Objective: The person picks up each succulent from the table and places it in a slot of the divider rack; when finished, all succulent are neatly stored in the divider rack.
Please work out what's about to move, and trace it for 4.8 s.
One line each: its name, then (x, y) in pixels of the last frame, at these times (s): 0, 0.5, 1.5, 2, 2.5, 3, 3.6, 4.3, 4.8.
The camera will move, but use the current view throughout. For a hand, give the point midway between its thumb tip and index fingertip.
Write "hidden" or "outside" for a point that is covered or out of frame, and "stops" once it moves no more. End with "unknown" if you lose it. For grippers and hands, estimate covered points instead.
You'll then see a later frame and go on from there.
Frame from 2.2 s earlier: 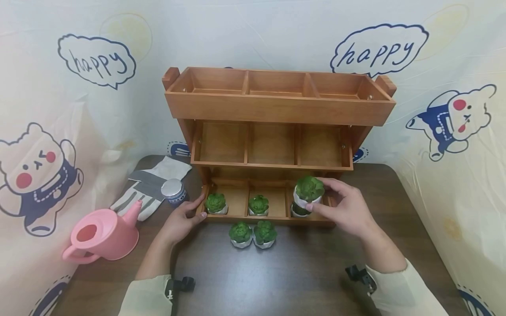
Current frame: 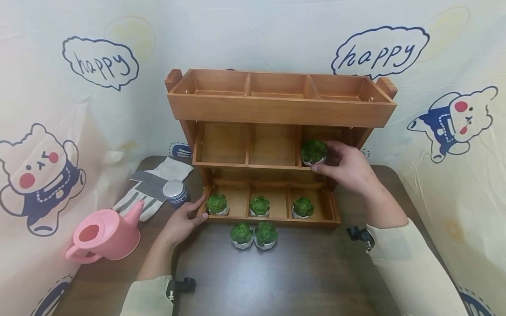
right hand: (309, 155) (311, 154) (322, 159) (326, 166) (320, 180) (304, 197) (283, 220) (269, 236) (259, 237)

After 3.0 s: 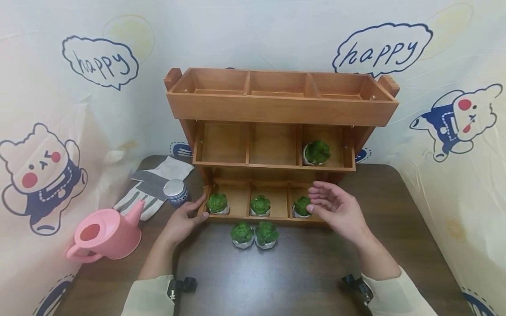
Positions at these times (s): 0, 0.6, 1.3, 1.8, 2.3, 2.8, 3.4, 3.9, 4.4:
green succulent in white pot: (266, 235) (266, 235) (266, 235) (266, 235) (267, 237) (268, 236) (271, 221) (270, 205) (268, 191)
right hand: (304, 197) (283, 219) (269, 236) (259, 236) (258, 240) (260, 238) (264, 223) (263, 209) (261, 193)

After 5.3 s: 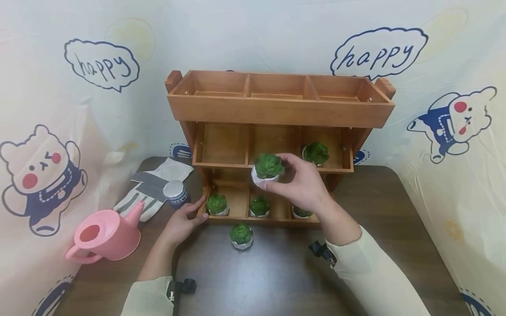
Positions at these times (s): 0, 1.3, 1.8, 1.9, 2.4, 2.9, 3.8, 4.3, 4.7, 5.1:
green succulent in white pot: (267, 170) (263, 150) stops
right hand: (260, 173) (256, 151) (255, 155) (256, 155) (258, 155) (264, 155) (276, 167) (270, 185) (263, 202) (253, 215)

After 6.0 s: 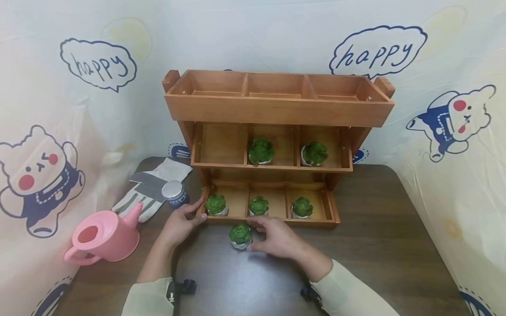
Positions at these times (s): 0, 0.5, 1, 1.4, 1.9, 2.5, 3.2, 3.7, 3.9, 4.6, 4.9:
green succulent in white pot: (240, 236) (241, 236) (238, 239) (238, 240) (236, 237) (234, 227) (227, 209) (220, 195) (216, 190) (206, 172) (207, 161)
right hand: (239, 235) (233, 236) (230, 239) (230, 241) (229, 237) (227, 228) (220, 210) (214, 196) (210, 190) (200, 171) (201, 161)

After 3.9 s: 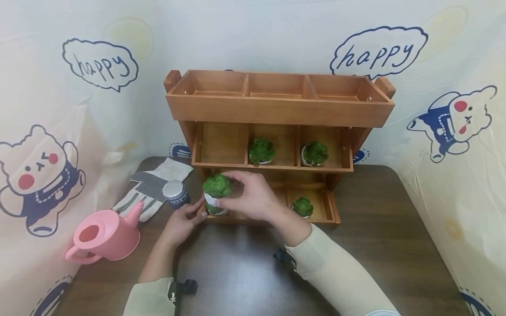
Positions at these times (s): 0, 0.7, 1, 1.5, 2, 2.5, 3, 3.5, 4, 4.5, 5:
green succulent in white pot: (217, 190) (207, 172) (208, 161) (208, 151) stops
right hand: (211, 190) (201, 171) (202, 161) (203, 149) (201, 147) (204, 148) (208, 153) (215, 164) (222, 176) (233, 188) (245, 201)

